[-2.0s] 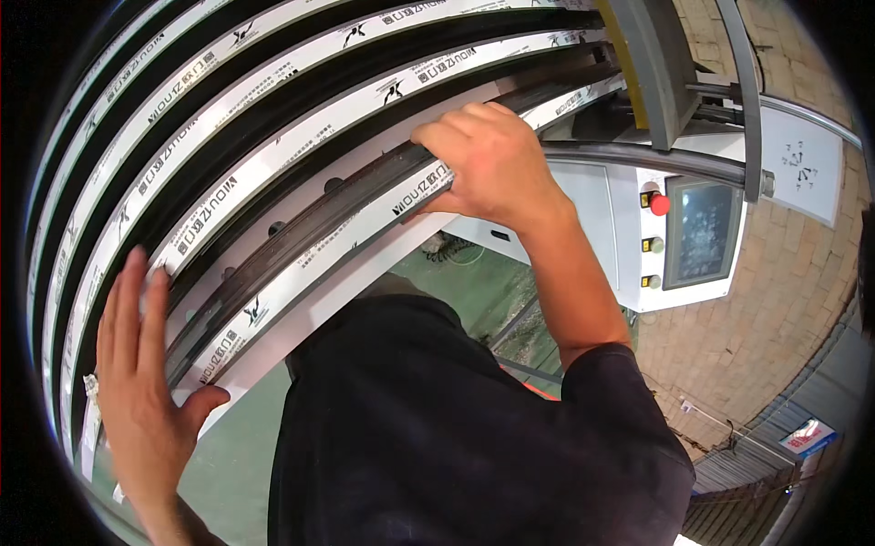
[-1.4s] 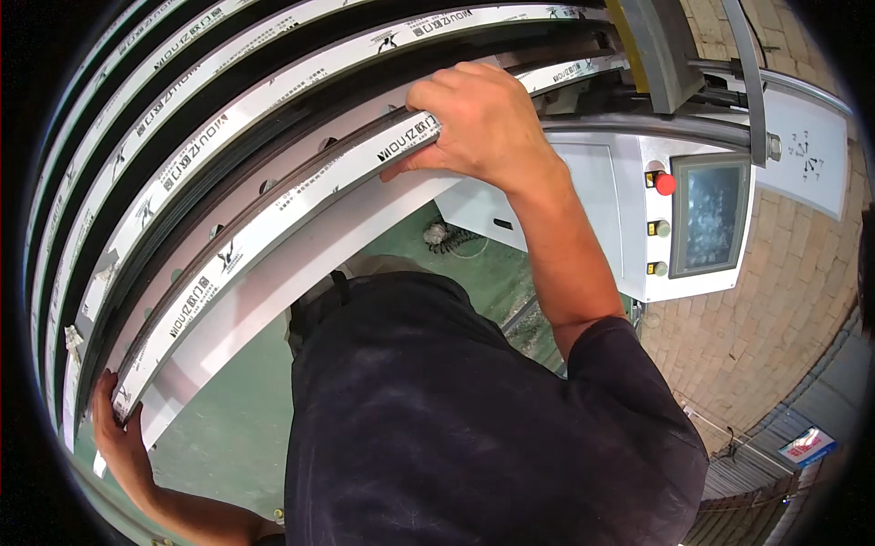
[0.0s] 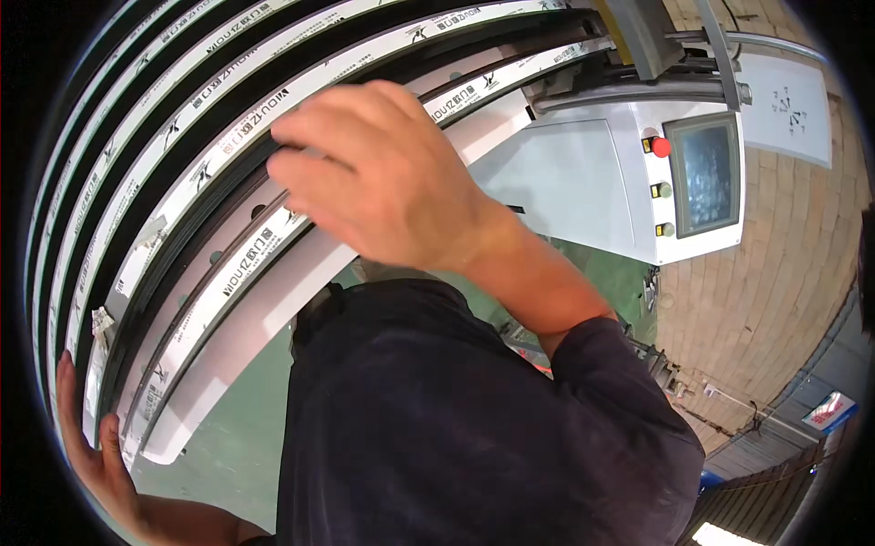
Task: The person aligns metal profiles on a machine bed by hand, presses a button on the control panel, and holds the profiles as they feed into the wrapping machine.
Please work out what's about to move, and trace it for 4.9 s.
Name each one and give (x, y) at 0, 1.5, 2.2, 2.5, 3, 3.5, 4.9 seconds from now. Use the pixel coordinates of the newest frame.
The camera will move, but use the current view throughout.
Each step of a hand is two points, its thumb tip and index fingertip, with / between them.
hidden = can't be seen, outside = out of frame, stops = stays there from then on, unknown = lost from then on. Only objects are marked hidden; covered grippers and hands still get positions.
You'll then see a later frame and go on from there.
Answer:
curved metal profile with torn white film: (230, 143) (193, 189) (218, 224) (222, 221) (233, 228) (217, 270) (232, 224)
left hand: (106, 416)/(71, 365) (103, 412)/(87, 369) (116, 429)/(103, 392) (121, 432)/(106, 390) (120, 431)/(107, 401) (129, 455)/(106, 416) (111, 446)/(114, 447)
right hand: (307, 203)/(293, 172) (325, 107)/(304, 80) (352, 119)/(324, 101) (337, 140)/(345, 101) (344, 177)/(359, 143) (363, 152)/(342, 109) (336, 150)/(312, 116)

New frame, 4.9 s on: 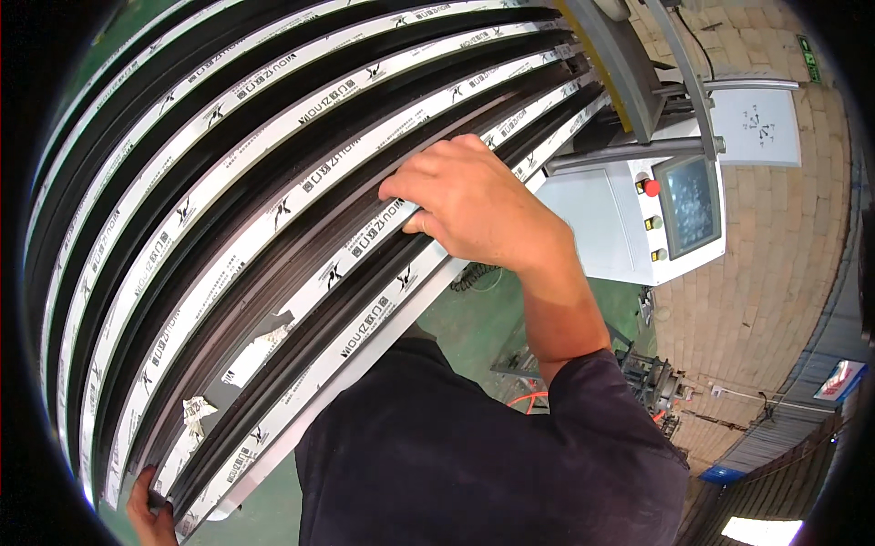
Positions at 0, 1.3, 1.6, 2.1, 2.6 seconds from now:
curved metal profile with torn white film: (314, 289) (322, 268) (315, 288) stops
curved metal profile with white printed film: (267, 228) (267, 228) (250, 236) (252, 248) (268, 254)
left hand: (159, 508)/(162, 508) (173, 501)/(152, 446) (139, 493)/(108, 445) (126, 488)/(99, 450) (128, 502)/(112, 464)
right hand: (416, 223)/(395, 194) (407, 236)/(418, 173) (356, 226)/(346, 197) (350, 183)/(320, 156) (372, 184)/(345, 160)

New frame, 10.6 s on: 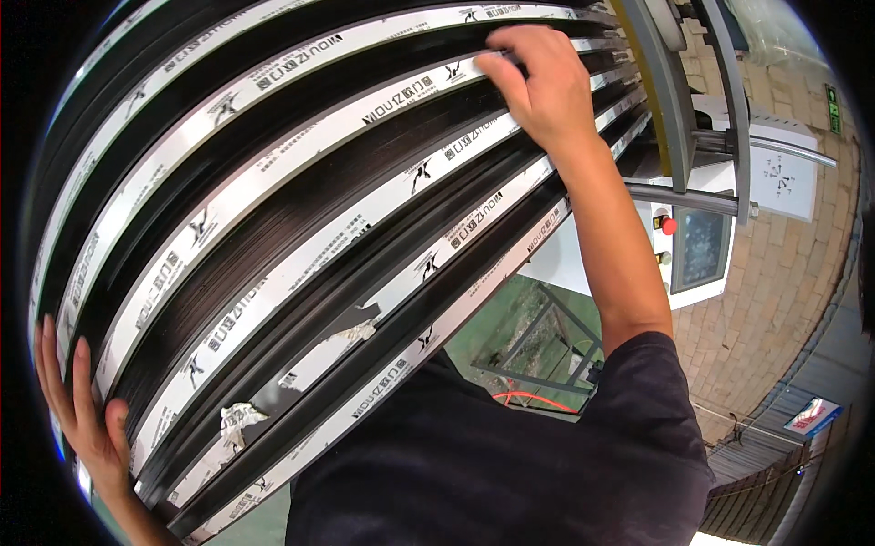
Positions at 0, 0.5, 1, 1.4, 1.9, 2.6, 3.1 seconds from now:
curved metal profile with white printed film: (321, 248) (359, 254) (356, 261) (150, 469) stops
long curved metal profile with white printed film: (267, 171) (296, 180) (299, 184) (291, 138) stops
left hand: (115, 401)/(72, 337) (118, 403)/(89, 351) (113, 406)/(88, 352) (135, 376)/(93, 313) (302, 473)/(209, 343) (301, 457)/(191, 335) outside/(134, 501)
right hand: (476, 73)/(494, 37) (486, 159)/(487, 117) (498, 155)/(481, 115) (495, 283)/(483, 128) (458, 280)/(462, 164) (421, 406)/(438, 313) (347, 518)/(331, 495)

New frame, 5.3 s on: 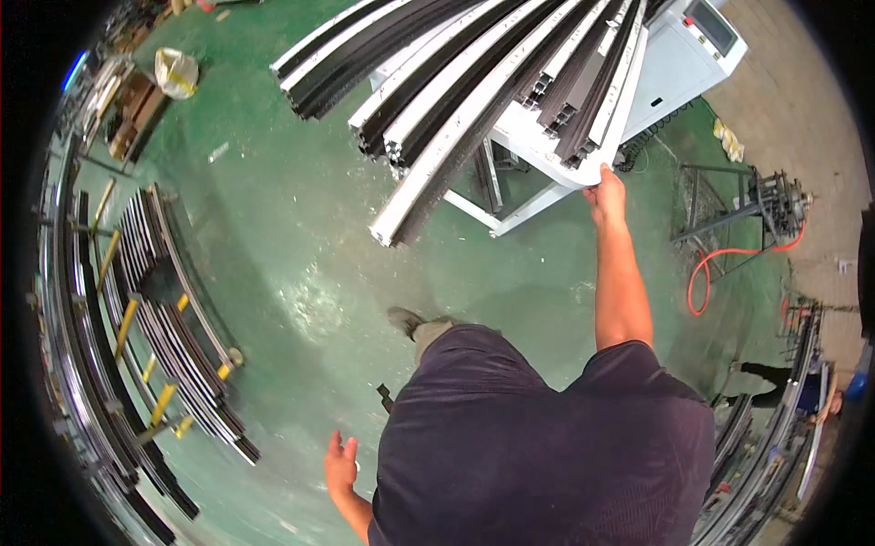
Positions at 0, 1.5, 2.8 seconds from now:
left hand: (354, 441)/(337, 434) (217, 311)/(221, 317) (224, 126)/(226, 133)
right hand: (601, 162)/(588, 165) (296, 299)/(317, 285) (276, 9)/outside

